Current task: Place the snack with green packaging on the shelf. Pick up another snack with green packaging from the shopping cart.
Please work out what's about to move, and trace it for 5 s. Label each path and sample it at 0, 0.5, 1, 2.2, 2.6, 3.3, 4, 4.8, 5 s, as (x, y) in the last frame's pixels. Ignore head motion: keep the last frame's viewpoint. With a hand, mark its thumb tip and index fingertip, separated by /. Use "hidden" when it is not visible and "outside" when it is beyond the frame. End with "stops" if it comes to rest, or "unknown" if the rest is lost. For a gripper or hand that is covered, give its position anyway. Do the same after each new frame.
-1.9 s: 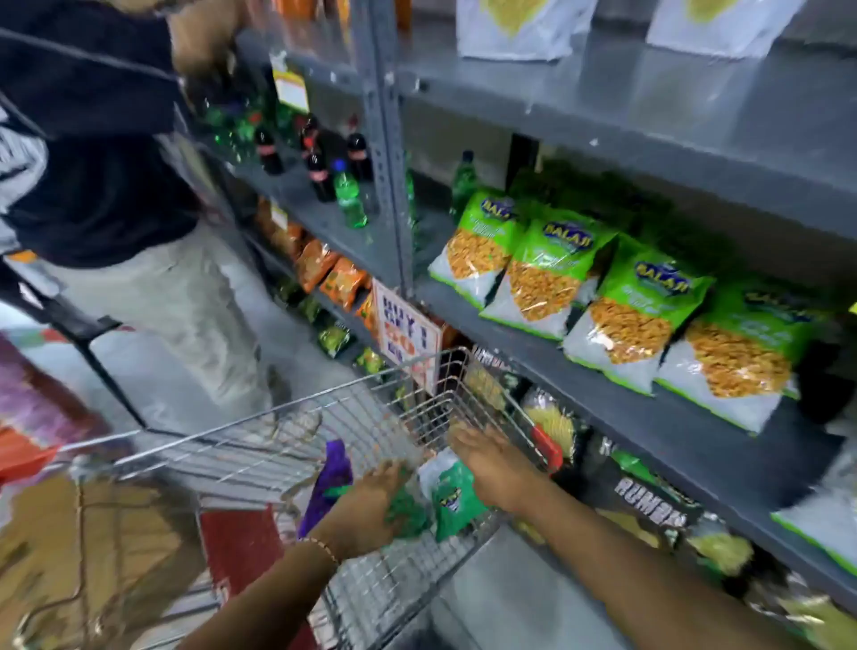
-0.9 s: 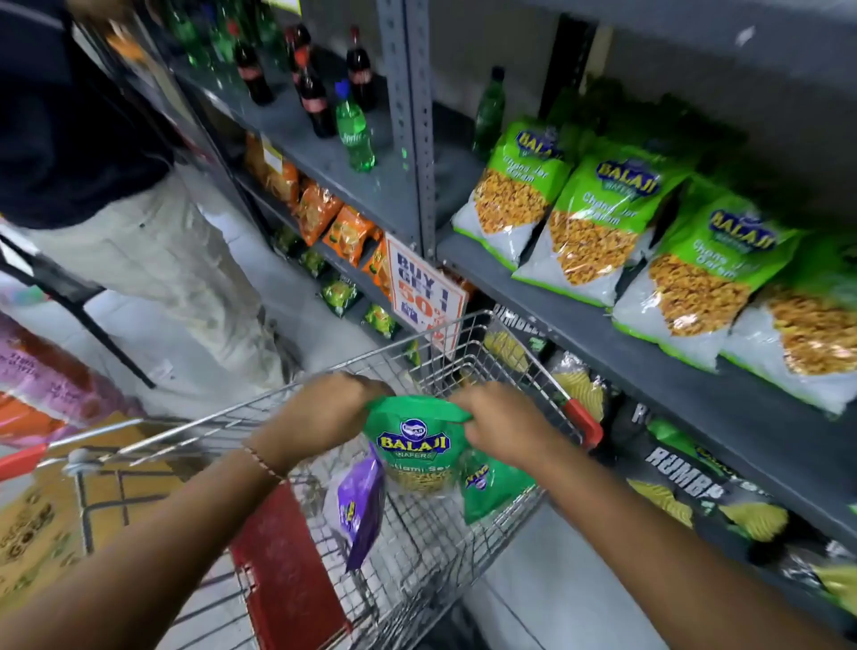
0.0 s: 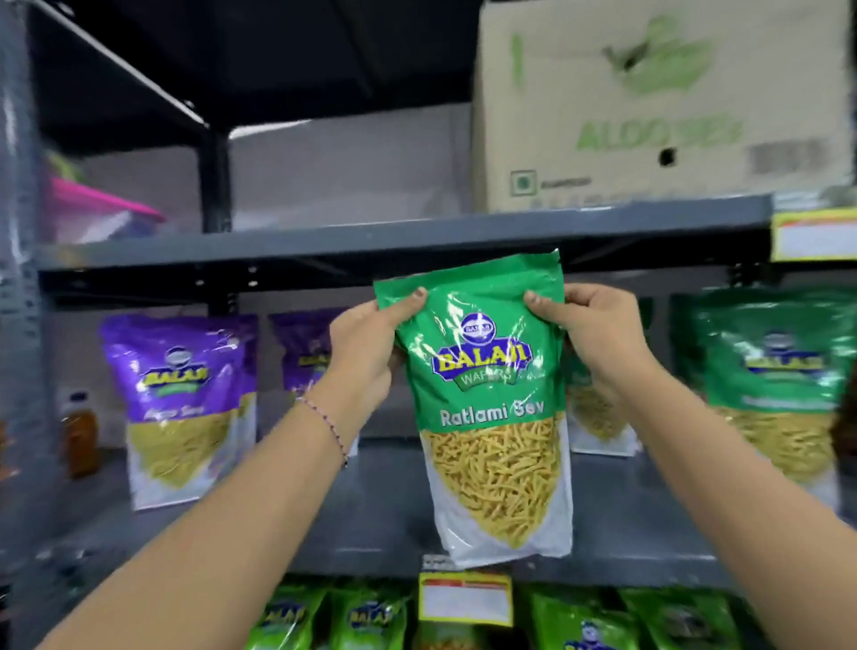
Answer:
green Ratlami Sev snack pouch: (487, 413) (570, 404) (582, 400) hidden hidden (576, 397) stops
green Ratlami Sev snack pouch: hidden hidden hidden outside outside (212, 509) (436, 405) stops
left hand: (430, 300)/(426, 303) (538, 313)/(515, 328) (540, 333)/(525, 335) outside outside (219, 627)/(203, 530) (441, 442)/(419, 423) (272, 610)/(262, 567) outside
right hand: (524, 301)/(526, 299) (605, 322)/(616, 333) (632, 332)/(652, 323) outside outside outside/(320, 495) (441, 489)/(473, 438) (268, 619)/(296, 526) outside

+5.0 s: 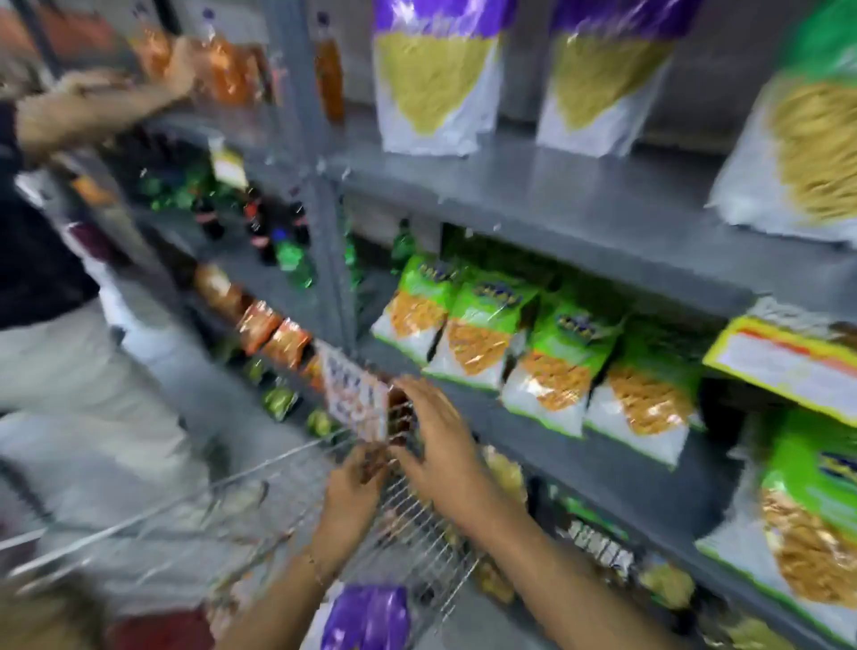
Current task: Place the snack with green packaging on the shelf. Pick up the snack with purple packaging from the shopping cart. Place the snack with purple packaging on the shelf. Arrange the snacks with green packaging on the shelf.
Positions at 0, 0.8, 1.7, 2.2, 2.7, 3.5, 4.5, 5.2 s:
green Ratlami Sev snack pouch: (810, 114) (810, 114) (810, 114) (810, 114) (810, 114) (810, 114) outside outside
purple Aloo Sev snack pouch: (359, 619) (326, 626) (291, 607) (327, 439) (480, 132) (629, 25) stops
left hand: (393, 477)/(397, 455) outside/(307, 622) outside/(291, 626) (374, 499)/(356, 472) (475, 279)/(429, 183) (602, 128)/(580, 79) outside outside
right hand: (390, 447)/(396, 382) (375, 600)/(383, 577) (314, 561)/(312, 567) (392, 399)/(373, 410) (511, 335)/(592, 187) (590, 161)/(671, 114) outside outside

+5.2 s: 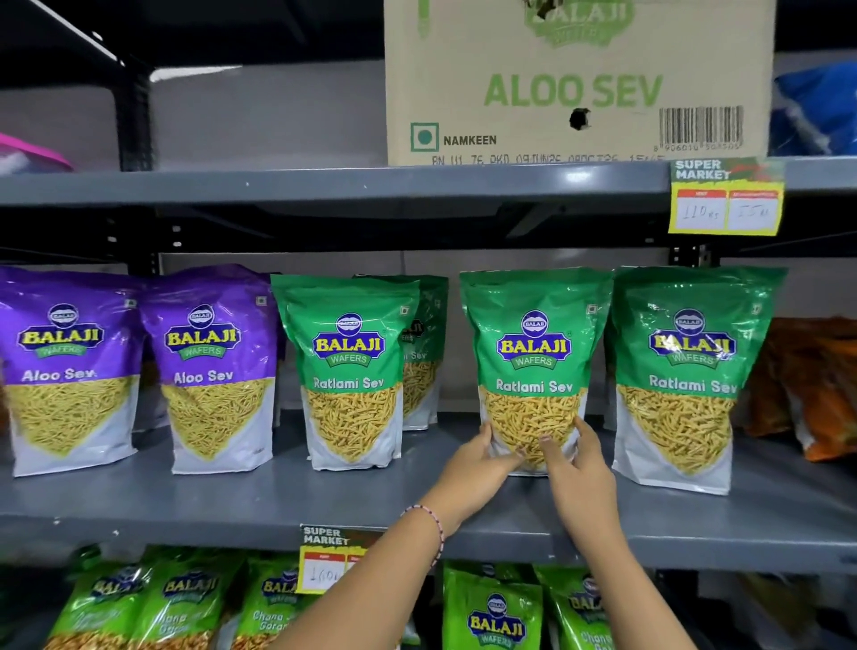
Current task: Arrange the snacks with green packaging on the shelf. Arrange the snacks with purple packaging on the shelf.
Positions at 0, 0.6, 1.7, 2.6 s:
green Ratlami Sev snack pouch: (349, 375) (349, 375) (382, 372) (384, 373)
left hand: (535, 454)/(512, 419) (532, 459)/(507, 422) (368, 438)/(371, 413) (380, 450)/(365, 421)
right hand: (547, 433)/(576, 414) (547, 432)/(578, 414) (385, 436)/(416, 404) (500, 444)/(598, 402)

